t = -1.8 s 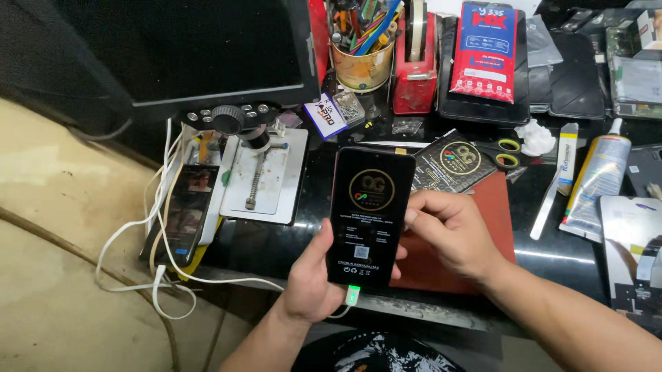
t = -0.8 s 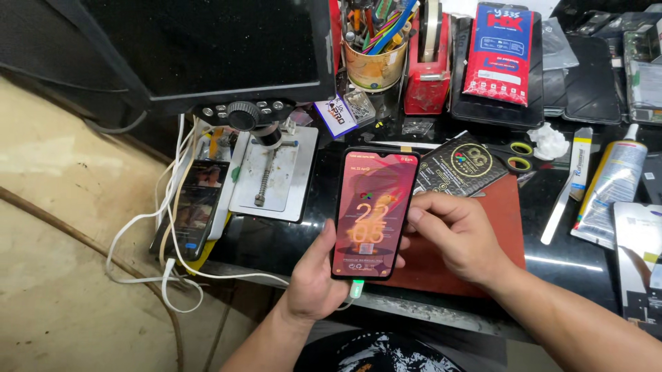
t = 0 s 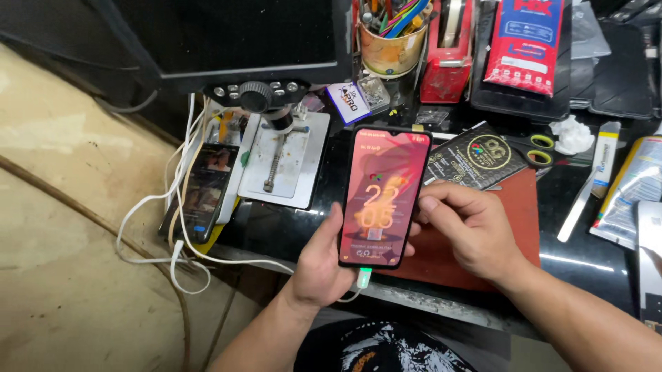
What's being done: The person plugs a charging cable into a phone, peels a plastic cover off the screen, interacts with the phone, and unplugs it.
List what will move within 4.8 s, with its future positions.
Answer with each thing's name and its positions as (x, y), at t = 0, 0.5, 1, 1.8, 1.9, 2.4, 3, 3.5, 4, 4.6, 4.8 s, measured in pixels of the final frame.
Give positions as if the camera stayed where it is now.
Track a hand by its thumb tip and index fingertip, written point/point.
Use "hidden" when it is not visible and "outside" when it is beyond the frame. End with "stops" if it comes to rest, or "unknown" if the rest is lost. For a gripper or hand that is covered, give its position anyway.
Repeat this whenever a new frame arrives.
black smartphone: (383, 198) (372, 193) (373, 193) (372, 194) (371, 193) (367, 189) (361, 182) (356, 180) (374, 193) (384, 201) (391, 206)
printed plastic screen cover: (383, 196) (372, 191) (373, 191) (372, 192) (371, 191) (367, 187) (361, 180) (355, 178) (374, 190) (384, 199) (391, 204)
left hand: (333, 206)/(401, 210) (327, 201)/(387, 195) (329, 202)/(384, 194) (327, 203)/(388, 195) (324, 202)/(388, 198) (323, 196)/(382, 187) (321, 192)/(377, 181) (317, 192)/(379, 184) (332, 204)/(392, 200) (342, 207)/(403, 211) (349, 210)/(404, 210)
right hand: (426, 202)/(422, 219) (426, 200)/(421, 177) (382, 281)/(368, 249) (434, 217)/(436, 172) (432, 222)/(433, 174) (418, 233)/(418, 188) (391, 255)/(391, 215) (388, 246)/(385, 235) (397, 252)/(410, 198) (431, 218)/(442, 156) (424, 212)/(438, 150)

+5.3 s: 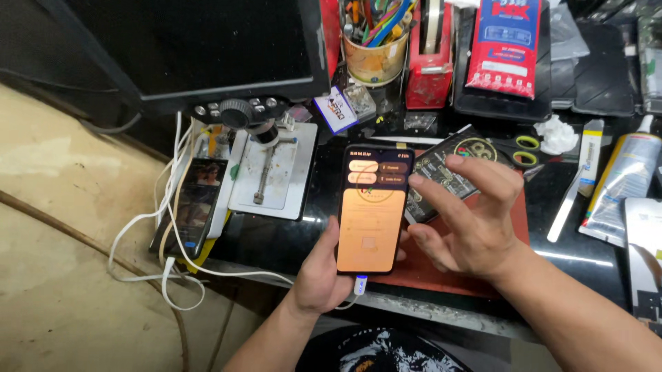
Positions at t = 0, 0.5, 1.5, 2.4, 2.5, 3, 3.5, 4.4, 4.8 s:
black smartphone: (373, 210) (372, 209) (370, 207) (375, 210) (374, 210) (379, 213) (373, 210) (363, 204) (353, 190)
printed plastic screen cover: (373, 208) (372, 207) (370, 205) (375, 208) (374, 208) (379, 211) (373, 208) (363, 202) (353, 188)
left hand: (331, 217)/(390, 209) (331, 217)/(384, 205) (329, 215)/(387, 210) (332, 220)/(391, 214) (332, 219)/(391, 214) (338, 221)/(380, 199) (331, 218)/(383, 206) (322, 216)/(382, 210) (314, 203)/(362, 189)
right hand: (416, 233)/(416, 180) (402, 239)/(401, 190) (406, 244)/(396, 206) (417, 224)/(415, 173) (421, 219)/(418, 172) (384, 224)/(379, 182) (401, 238)/(391, 196) (412, 224)/(408, 182) (389, 238)/(380, 212)

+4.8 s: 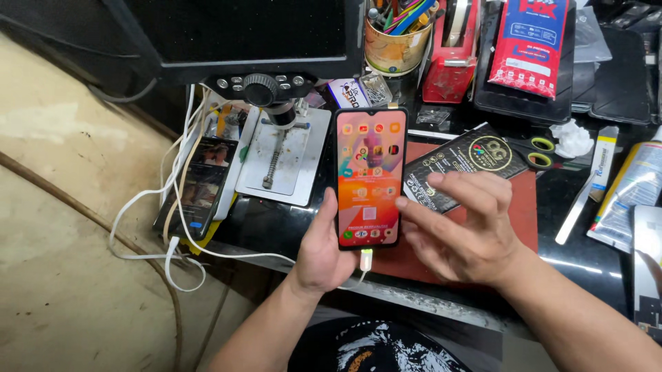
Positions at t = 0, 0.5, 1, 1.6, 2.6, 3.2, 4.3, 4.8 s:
black smartphone: (370, 180) (391, 193) (399, 194) (401, 193) (398, 183) (377, 172) (374, 159) (381, 168)
printed plastic screen cover: (370, 178) (391, 190) (399, 192) (402, 191) (398, 181) (377, 170) (374, 157) (381, 166)
left hand: (330, 191)/(378, 179) (349, 188)/(419, 210) (358, 190)/(428, 212) (361, 189)/(429, 204) (355, 194)/(416, 191) (336, 180)/(400, 185) (327, 168)/(395, 173) (333, 177)/(400, 182)
right hand: (408, 231)/(401, 203) (435, 194)/(426, 206) (445, 191)/(437, 210) (443, 187)/(438, 208) (401, 217)/(412, 184) (449, 181)/(427, 170) (406, 227)/(389, 225) (410, 249)/(391, 233)

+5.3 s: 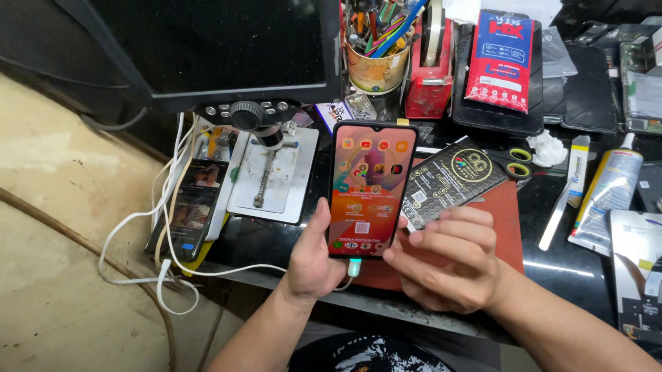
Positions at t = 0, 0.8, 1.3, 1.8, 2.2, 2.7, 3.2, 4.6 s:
left hand: (325, 201)/(379, 197) (328, 199)/(392, 202) (330, 185)/(380, 188) (333, 183)/(380, 183) (327, 191)/(376, 182) (327, 194)/(374, 183) (326, 194)/(363, 175) (327, 191)/(368, 181)
right hand: (400, 265)/(389, 256) (432, 248)/(425, 219) (419, 236)/(417, 204) (415, 225)/(409, 192) (417, 234)/(413, 198) (407, 234)/(401, 205) (390, 254)/(376, 239) (395, 243)/(385, 227)

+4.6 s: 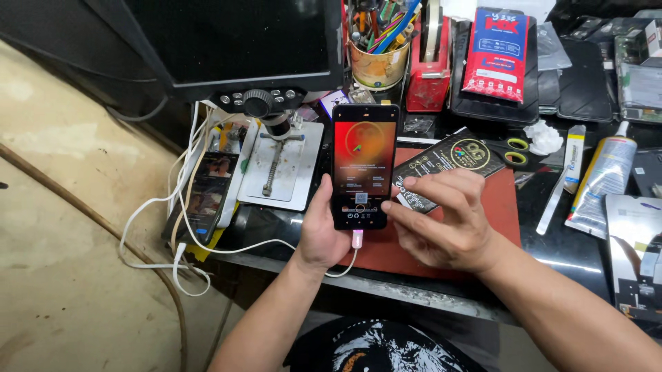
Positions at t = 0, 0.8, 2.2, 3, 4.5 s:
black smartphone: (364, 167) (364, 167) (398, 183) (394, 179) (372, 167)
printed plastic screen cover: (364, 165) (364, 165) (400, 181) (393, 183) (372, 166)
left hand: (332, 175)/(372, 165) (330, 173)/(377, 172) (360, 181)/(410, 198) (358, 182)/(404, 191) (335, 174)/(389, 182)
right hand: (396, 220)/(387, 206) (392, 269)/(385, 251) (453, 135)/(448, 120) (425, 158)/(423, 154) (393, 243)/(385, 227)

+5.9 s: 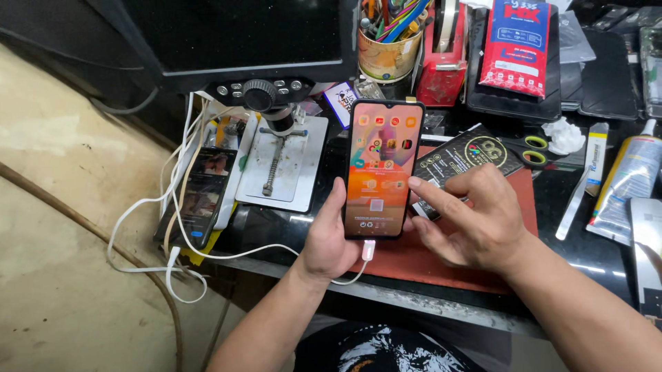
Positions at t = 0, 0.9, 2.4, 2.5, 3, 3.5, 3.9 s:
black smartphone: (382, 170) (389, 176) stops
printed plastic screen cover: (382, 168) (389, 174) stops
left hand: (343, 180)/(388, 173) (349, 184)/(398, 181) (342, 186)/(402, 179) (344, 187)/(396, 178) (350, 185)/(410, 185) (347, 184)/(408, 183) (348, 186)/(397, 175)
right hand: (421, 218)/(412, 183) (422, 217)/(419, 175) (424, 225)/(429, 172) (406, 246)/(405, 200) (444, 202)/(447, 150) (435, 208)/(435, 163) (407, 235)/(398, 200)

